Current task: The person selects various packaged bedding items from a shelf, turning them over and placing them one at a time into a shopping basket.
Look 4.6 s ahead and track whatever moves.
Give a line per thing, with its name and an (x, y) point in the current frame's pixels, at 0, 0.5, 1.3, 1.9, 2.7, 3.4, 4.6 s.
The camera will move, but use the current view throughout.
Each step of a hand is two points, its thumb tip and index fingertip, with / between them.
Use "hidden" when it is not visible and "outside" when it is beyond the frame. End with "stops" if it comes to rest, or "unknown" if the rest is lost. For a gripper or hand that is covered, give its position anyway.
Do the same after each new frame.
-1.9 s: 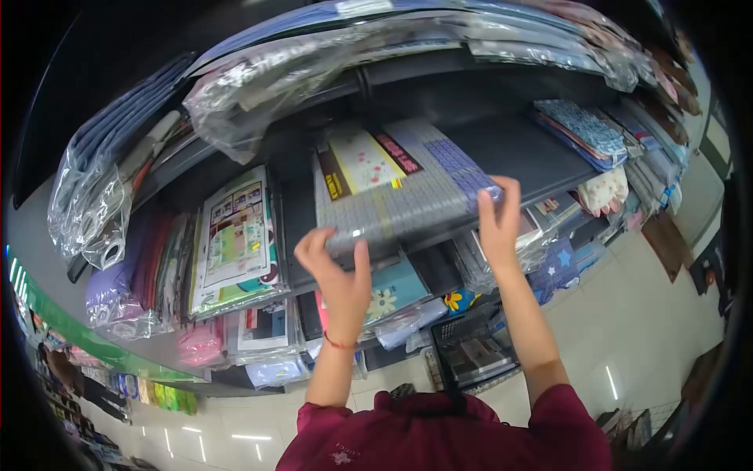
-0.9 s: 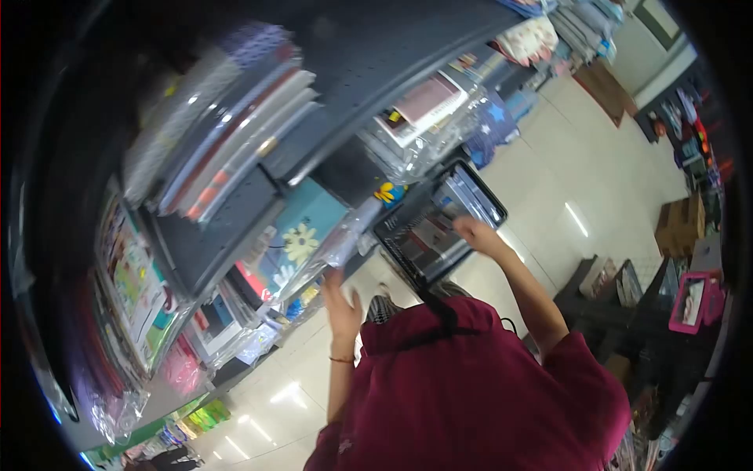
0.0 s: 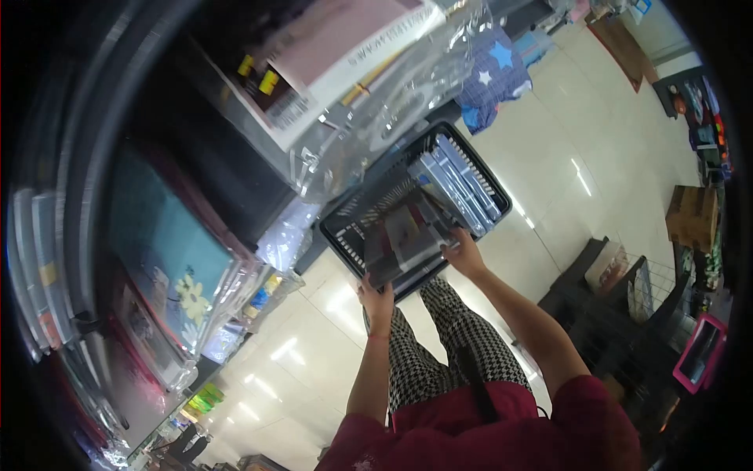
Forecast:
dark blue-grey bedsheet pack: hidden hidden (383, 274) (383, 274) (414, 241) (464, 325) hidden

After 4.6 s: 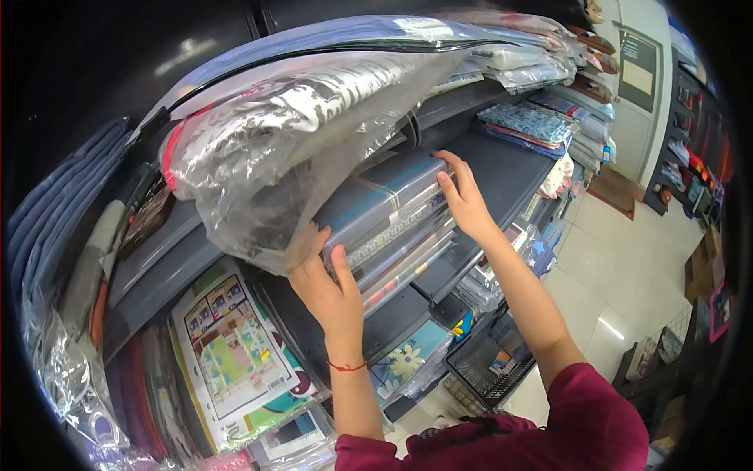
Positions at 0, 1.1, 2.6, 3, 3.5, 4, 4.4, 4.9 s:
dark blue-grey bedsheet pack: (379, 198) (387, 180) stops
light blue grid bedsheet pack: (520, 333) (520, 333) (599, 282) (523, 219) (482, 192) (458, 175) (469, 177) (481, 188)
left hand: (336, 248)/(325, 232) (513, 392)/(511, 382) (583, 294)/(590, 276) (533, 257)/(545, 238) (506, 236)/(508, 217) (477, 212)/(477, 194) (482, 208)/(480, 192) (533, 380)/(527, 363)
right hand: (441, 174)/(438, 155) (564, 370)/(564, 364) (646, 267)/(644, 253) (587, 222)/(583, 208) (515, 210)/(506, 202) (482, 188)/(476, 179) (506, 179)/(498, 174) (560, 342)/(560, 334)

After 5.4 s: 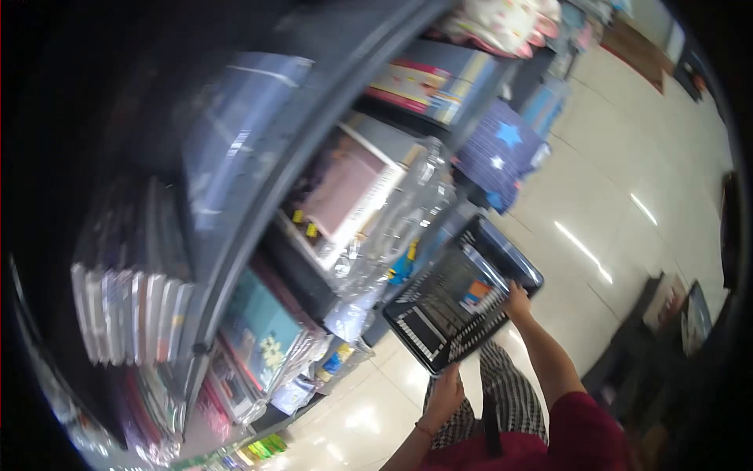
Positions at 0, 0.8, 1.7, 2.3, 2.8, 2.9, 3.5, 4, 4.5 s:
blue plaid bedsheet pack: (492, 265) outside (170, 142) (177, 144) (205, 146) stops
blue plaid bedsheet pack with yellow stripe: (508, 253) (508, 253) (508, 253) (508, 253) (499, 257) (497, 258) (487, 263) (447, 408) (114, 223)

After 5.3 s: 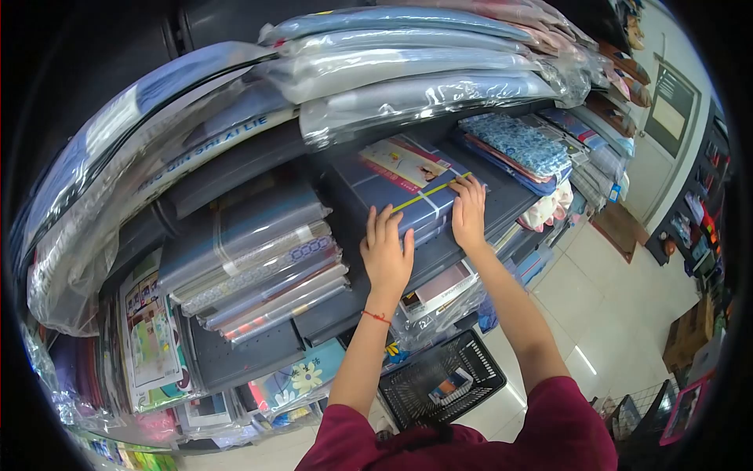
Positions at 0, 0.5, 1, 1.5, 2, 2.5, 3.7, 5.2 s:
dark blue-grey bedsheet pack: (239, 226) (239, 226) (239, 226) (239, 226) (239, 226) (239, 226) (464, 410) (414, 437)
left hand: (409, 233)/(399, 217) (411, 238)/(401, 222) (412, 237)/(400, 221) (411, 238)/(401, 222) (403, 234)/(374, 215) (212, 325)/(179, 309) (433, 454)/(430, 440) unknown
right hand: (457, 198)/(452, 185) (456, 199)/(450, 185) (455, 202)/(454, 186) (454, 202)/(454, 186) (449, 203)/(449, 185) (374, 228)/(378, 193) (528, 422)/(540, 407) (457, 411)/(455, 403)

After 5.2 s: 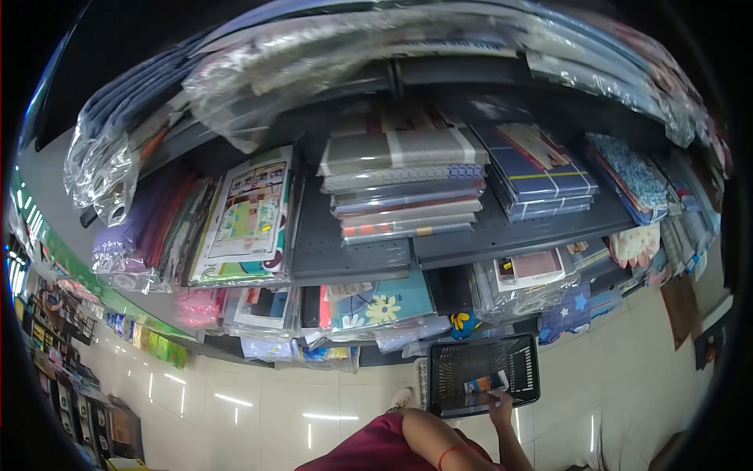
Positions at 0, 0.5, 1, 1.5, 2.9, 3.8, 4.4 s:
grey and purple patterned bedsheet pack: (402, 175) (402, 175) (402, 175) (402, 175) (402, 175) (396, 162) (528, 380)
grey checked bedsheet pack with pink label: (400, 144) (400, 144) (413, 181) (509, 379) (465, 388) hidden hidden
left hand: outside (355, 183)/(344, 156) (359, 251)/(363, 231) (508, 446)/(520, 447) (442, 400)/(447, 388) (345, 206)/(341, 181) outside
right hand: (492, 401)/(495, 392) (451, 181)/(451, 146) (486, 223)/(476, 194) (557, 393)/(563, 385) (480, 403)/(483, 391) (454, 202)/(452, 175) (601, 384)/(614, 384)

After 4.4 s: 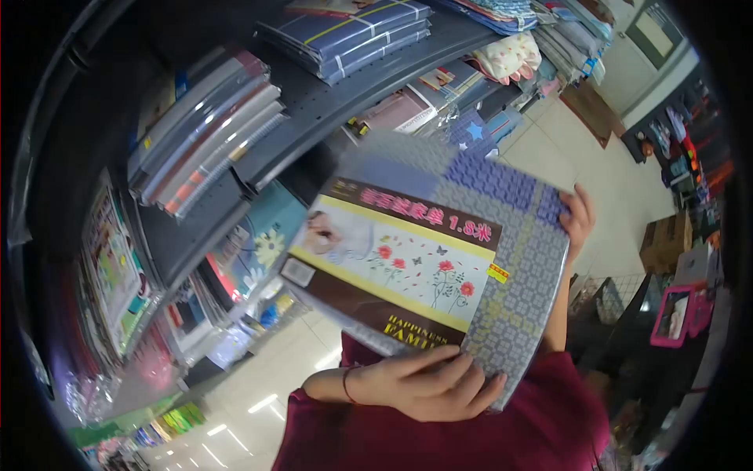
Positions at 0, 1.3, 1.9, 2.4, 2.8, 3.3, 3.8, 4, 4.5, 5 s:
grey and purple patterned bedsheet pack: (429, 259) (392, 272) (374, 287) (374, 287) (374, 287) hidden hidden hidden hidden hidden
grey striped bedsheet pack with blue label: (182, 106) (182, 106) (182, 106) (182, 106) (182, 122) (379, 256) (417, 254) (409, 258) stops
left hand: (468, 378)/(495, 378) (401, 308)/(389, 296) (308, 275)/(298, 255) (138, 196)/(118, 179) (164, 215)/(150, 197) (452, 370)/(472, 354) (402, 281)/(402, 267) (396, 286)/(396, 270) (395, 295)/(389, 281) (321, 267)/(315, 248)
right hand: (541, 213)/(558, 209) (436, 272)/(430, 257) (410, 281)/(404, 277) (211, 125)/(194, 95) (256, 124)/(229, 97) (498, 221)/(519, 211) (453, 254)/(449, 244) (439, 256)/(433, 246) (433, 283)/(429, 278) (398, 281)/(393, 275)

